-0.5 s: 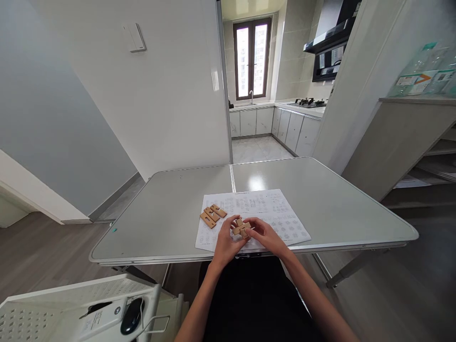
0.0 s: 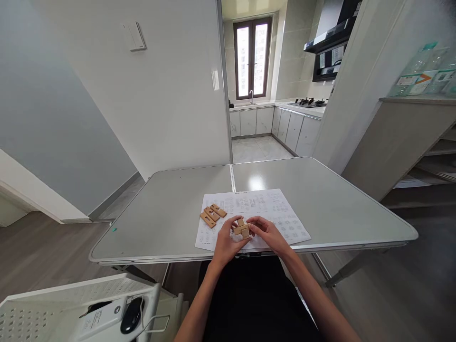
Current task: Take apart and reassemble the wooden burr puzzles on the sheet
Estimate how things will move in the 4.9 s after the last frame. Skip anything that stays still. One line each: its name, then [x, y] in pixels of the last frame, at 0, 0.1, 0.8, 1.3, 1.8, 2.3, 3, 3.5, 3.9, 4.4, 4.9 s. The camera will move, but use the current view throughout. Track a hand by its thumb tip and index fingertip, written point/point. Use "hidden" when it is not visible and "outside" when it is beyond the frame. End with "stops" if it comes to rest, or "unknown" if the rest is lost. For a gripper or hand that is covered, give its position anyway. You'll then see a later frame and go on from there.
notched wooden puzzle piece: hidden hidden [250, 214] [247, 224] [246, 224] [246, 224] [245, 223] [244, 223] [245, 222] stops
right hand: [250, 225]/[246, 224] [250, 225]/[247, 224] [258, 215]/[257, 214] [249, 223]/[248, 222] [249, 225]/[247, 224] [250, 220]/[247, 222] [246, 225]/[246, 226] [247, 222]/[254, 230] [249, 220]/[251, 224] [247, 223]/[246, 220] [247, 223]/[246, 220]

